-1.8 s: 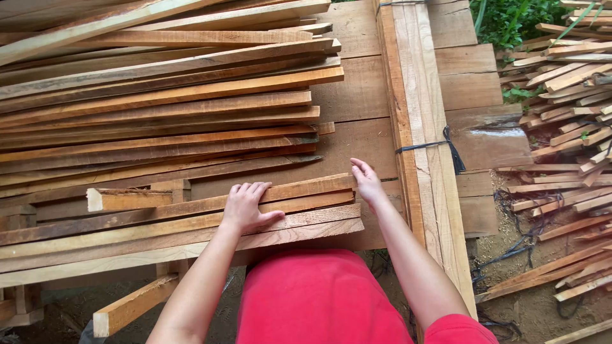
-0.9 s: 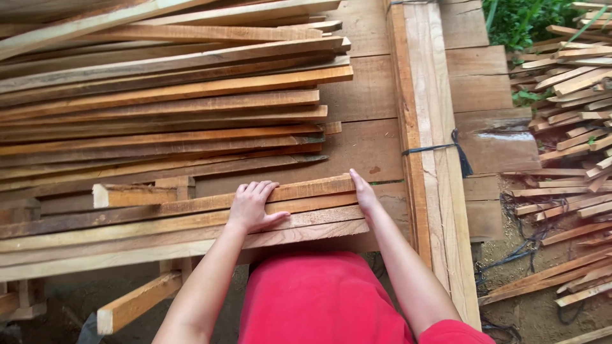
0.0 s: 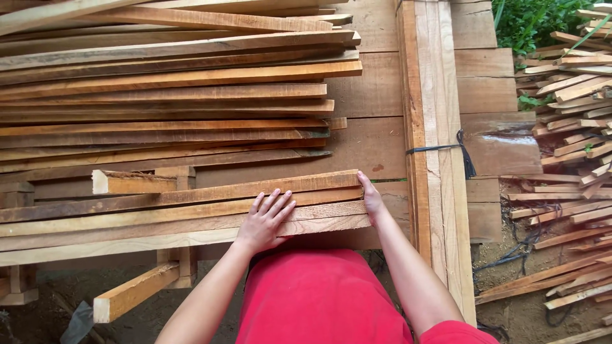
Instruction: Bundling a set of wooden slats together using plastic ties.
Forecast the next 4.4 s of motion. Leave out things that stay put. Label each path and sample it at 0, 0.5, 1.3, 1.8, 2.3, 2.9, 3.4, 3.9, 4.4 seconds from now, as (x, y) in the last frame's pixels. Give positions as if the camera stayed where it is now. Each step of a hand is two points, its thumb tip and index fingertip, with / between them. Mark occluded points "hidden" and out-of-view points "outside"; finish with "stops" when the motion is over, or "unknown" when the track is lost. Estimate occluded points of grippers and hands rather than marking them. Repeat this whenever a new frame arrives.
bunch of wooden slats: (109, 226) (101, 227) (81, 236) (85, 236) (81, 241) (80, 236) (56, 239) (65, 241) (66, 242)
left hand: (288, 237)/(295, 202) (294, 238)/(294, 200) (167, 239)/(160, 204) (174, 242)/(168, 208) (107, 247)/(83, 205) (91, 267)/(82, 209) (55, 269)/(54, 261) (29, 249)/(71, 244) (24, 248)/(62, 240)
right hand: (360, 175)/(358, 172) (294, 213)/(297, 188) (201, 230)/(208, 196) (203, 228)/(212, 201) (83, 241)/(101, 212) (91, 250)/(94, 200) (63, 242)/(78, 198) (48, 231)/(90, 219) (59, 223)/(109, 211)

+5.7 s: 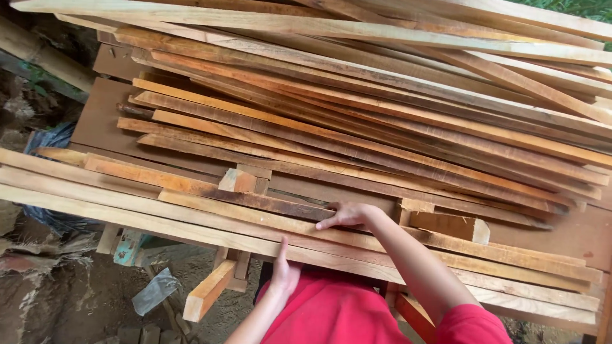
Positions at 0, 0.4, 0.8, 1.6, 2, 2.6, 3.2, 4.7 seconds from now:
bunch of wooden slats: (306, 237) (307, 239) (305, 237) (319, 241) (326, 243) (327, 243) (322, 239) (304, 244)
left hand: (282, 239)/(297, 234) (279, 238)/(290, 232) (277, 234)/(289, 230) (315, 268)/(309, 282) (342, 221)/(336, 208) (319, 266)/(332, 227) (313, 284)/(307, 289) (188, 230)/(191, 216)
right hand: (319, 230)/(327, 207) (317, 236)/(325, 210) (314, 232)/(325, 211) (319, 220)/(340, 217) (341, 233)/(347, 211) (337, 229)/(359, 225) (335, 223)/(348, 219) (287, 231)/(284, 219)

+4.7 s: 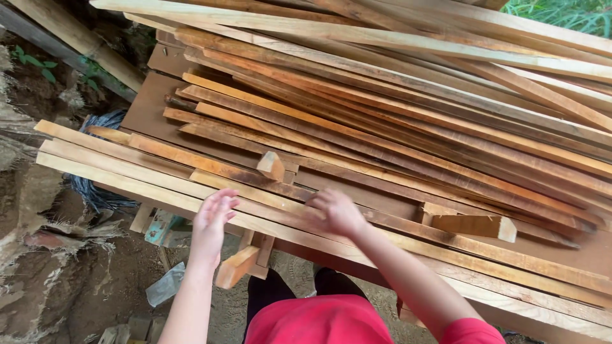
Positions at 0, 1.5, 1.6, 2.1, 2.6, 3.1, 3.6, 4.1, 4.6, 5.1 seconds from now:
bunch of wooden slats: (325, 229) (329, 230) (331, 230) (326, 234) (333, 232) (345, 237) (337, 231) stops
black plastic tie: hidden hidden hidden hidden hidden hidden hidden (84, 184) (90, 184) (56, 175)
left hand: (228, 198)/(230, 188) (221, 186)/(227, 204) (221, 188)/(229, 201) (211, 177)/(220, 202) (201, 195)/(212, 203) (175, 187)/(185, 194) (132, 200)/(133, 199) (94, 184)/(88, 182) (95, 183)/(97, 183) (85, 198)/(83, 191)
right hand: (310, 215)/(309, 204) (213, 179)/(241, 177) (210, 173)/(242, 176) (205, 176)/(237, 179) (212, 175)/(240, 180) (211, 173)/(238, 176) (103, 173)/(104, 158) (87, 178)/(94, 165) (50, 197)/(50, 192) (28, 179)/(41, 168)

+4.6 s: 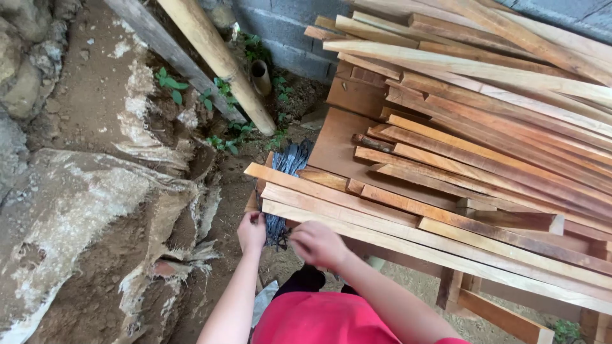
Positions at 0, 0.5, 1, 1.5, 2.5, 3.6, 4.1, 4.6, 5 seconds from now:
black plastic tie: (256, 216) (260, 213) (387, 219) (448, 238) (442, 232) (445, 236) (447, 235) (441, 232) (448, 242)
left hand: (263, 215)/(260, 215) (276, 235)/(272, 227) (344, 247)/(346, 245) (381, 240)/(372, 239) (392, 228)/(382, 235) (397, 281)/(398, 260) (381, 269)/(387, 255) (384, 246)/(391, 237) (403, 256)/(405, 249)
right hand: (294, 243)/(292, 238) (258, 222)/(258, 208) (372, 162)/(368, 167) (464, 185)/(458, 182) (454, 188)/(450, 184) (447, 189)/(442, 204) (434, 186)/(435, 198) (435, 181)/(435, 192) (470, 214)/(460, 202)

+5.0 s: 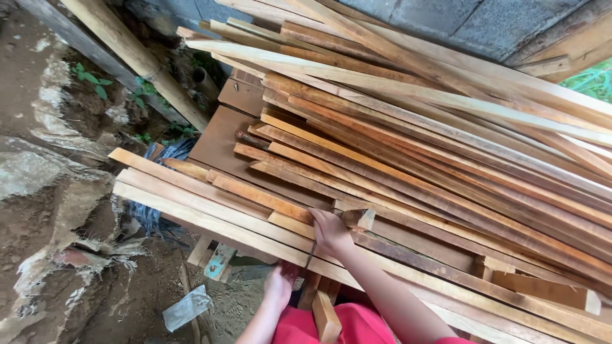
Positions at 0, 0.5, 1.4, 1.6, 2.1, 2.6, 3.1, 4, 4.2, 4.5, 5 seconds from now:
black plastic tie: (312, 252) (315, 255) (286, 251) (285, 248) (288, 211) (273, 240) (304, 250) (309, 244) stops
left hand: (281, 265)/(286, 258) (293, 275)/(293, 274) (314, 237)/(316, 234) (301, 235)/(310, 245) (300, 260)/(299, 282) (307, 207)/(309, 232) (317, 221)/(303, 208) (317, 222)/(313, 219) stops
right hand: (316, 222)/(310, 210) (323, 245)/(320, 238) (288, 260)/(285, 254) (319, 240)/(311, 216) (314, 220)/(310, 217) (307, 252)/(311, 251) (308, 243)/(312, 247) (319, 210)/(318, 218) (322, 210)/(320, 218) (322, 212)/(328, 212) (325, 223)/(322, 225)

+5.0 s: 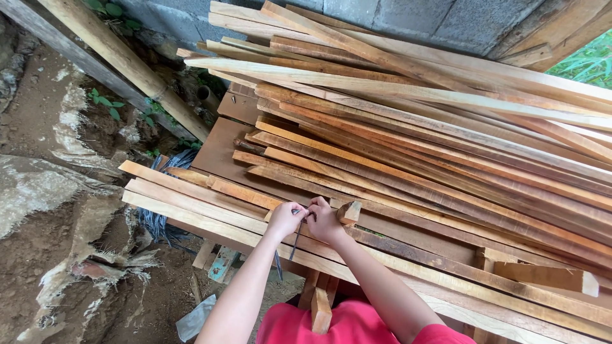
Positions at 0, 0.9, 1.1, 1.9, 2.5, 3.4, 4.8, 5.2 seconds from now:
black plastic tie: (297, 235) (297, 229) (302, 216) (307, 205) (307, 201) (303, 216) (301, 222) (304, 217)
left hand: (304, 214)/(304, 215) (303, 211)/(301, 214) (300, 226)/(299, 231) (306, 214)/(302, 213) (305, 211)/(302, 208) (299, 229)/(301, 243) (293, 238)/(294, 237) (296, 215)/(301, 226)
right hand: (311, 216)/(308, 218) (309, 198)/(307, 201) (310, 195)/(308, 198) (314, 191)/(309, 195) (306, 199)/(305, 201) (313, 185)/(305, 191) (307, 199)/(305, 202) (309, 196)/(304, 202)

